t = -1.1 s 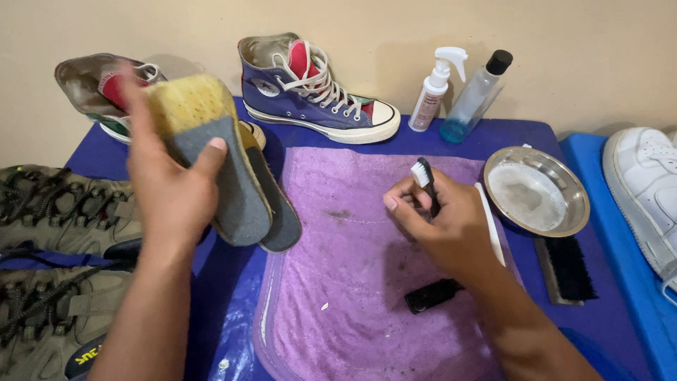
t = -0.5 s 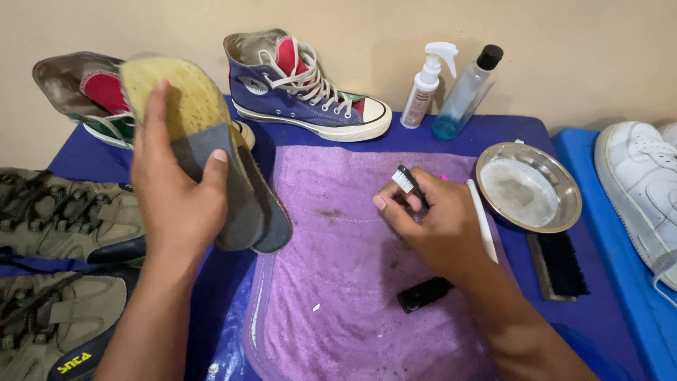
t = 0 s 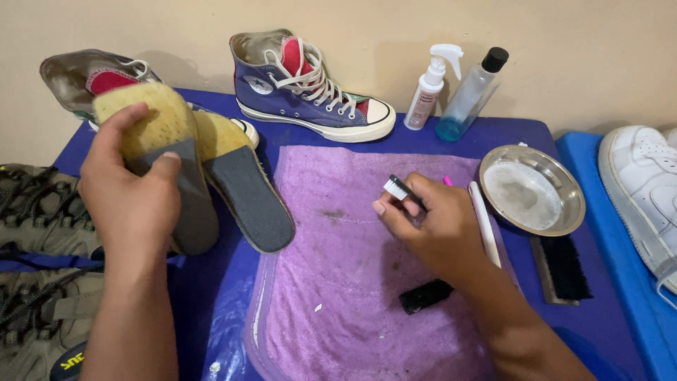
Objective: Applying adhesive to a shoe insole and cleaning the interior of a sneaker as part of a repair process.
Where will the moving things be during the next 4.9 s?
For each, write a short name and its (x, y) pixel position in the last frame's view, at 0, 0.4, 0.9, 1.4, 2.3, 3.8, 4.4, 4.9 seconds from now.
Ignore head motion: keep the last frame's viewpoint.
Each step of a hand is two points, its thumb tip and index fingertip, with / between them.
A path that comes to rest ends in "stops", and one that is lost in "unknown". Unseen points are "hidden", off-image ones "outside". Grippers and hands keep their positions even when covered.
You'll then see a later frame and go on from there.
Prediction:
yellow and gray insole: (167, 161) (161, 152) (133, 138) (133, 138) (133, 138) (133, 138) (213, 183) (244, 111)
yellow and gray insole: (239, 180) (239, 180) (239, 180) (239, 180) (254, 198) (276, 90) (245, 100) (245, 100)
multicolor high-top sneaker: (304, 95) (304, 95) (307, 99) (319, 87) (376, 229) stops
black toothbrush with white bristles: (408, 196) (406, 195) (445, 166) (460, 156) (449, 162) (446, 164) stops
left hand: (166, 160)/(147, 109) (187, 166)/(142, 115) (270, 74)/(266, 60) (327, 44)/(329, 34) (233, 178)/(262, 163) (257, 83)/(249, 53) (204, 136)/(218, 140) (200, 114)/(208, 108)
right hand: (379, 206)/(411, 218) (381, 203)/(418, 217) (436, 171)/(453, 184) (464, 166)/(468, 179) (423, 168)/(444, 192) (414, 174)/(443, 193) stops

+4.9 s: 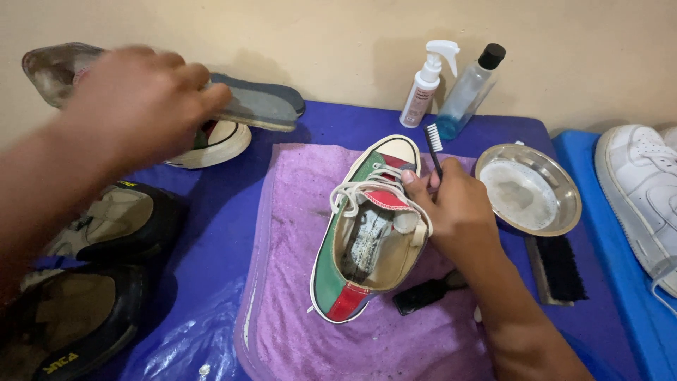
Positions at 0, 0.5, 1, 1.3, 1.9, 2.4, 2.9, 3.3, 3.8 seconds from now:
yellow and gray insole: (235, 107) (199, 63) (205, 105) (167, 115) (84, 101) (139, 141) (117, 137) stops
multicolor high-top sneaker: (369, 228) (369, 228) (369, 228) (369, 228) (369, 228) (369, 228) (369, 228) (369, 239) (361, 201)
black toothbrush with white bristles: (437, 163) (434, 163) (434, 163) (433, 164) (431, 165) (430, 166) (441, 164) (450, 174) (446, 170)
left hand: (188, 109)/(196, 103) (157, 51)/(165, 35) (174, 89)/(180, 95) (132, 91)/(135, 92) (29, 84)/(44, 65) (112, 153)/(108, 121) (267, 190)/(235, 173) (371, 214)/(386, 211) (342, 181)/(369, 174)
right hand: (406, 173)/(435, 194) (401, 174)/(434, 193) (402, 176)/(433, 193) (401, 176)/(434, 195) (398, 176)/(432, 195) (400, 176)/(432, 194) (430, 167)/(439, 173) (441, 185)/(452, 193) (442, 190)/(453, 160)

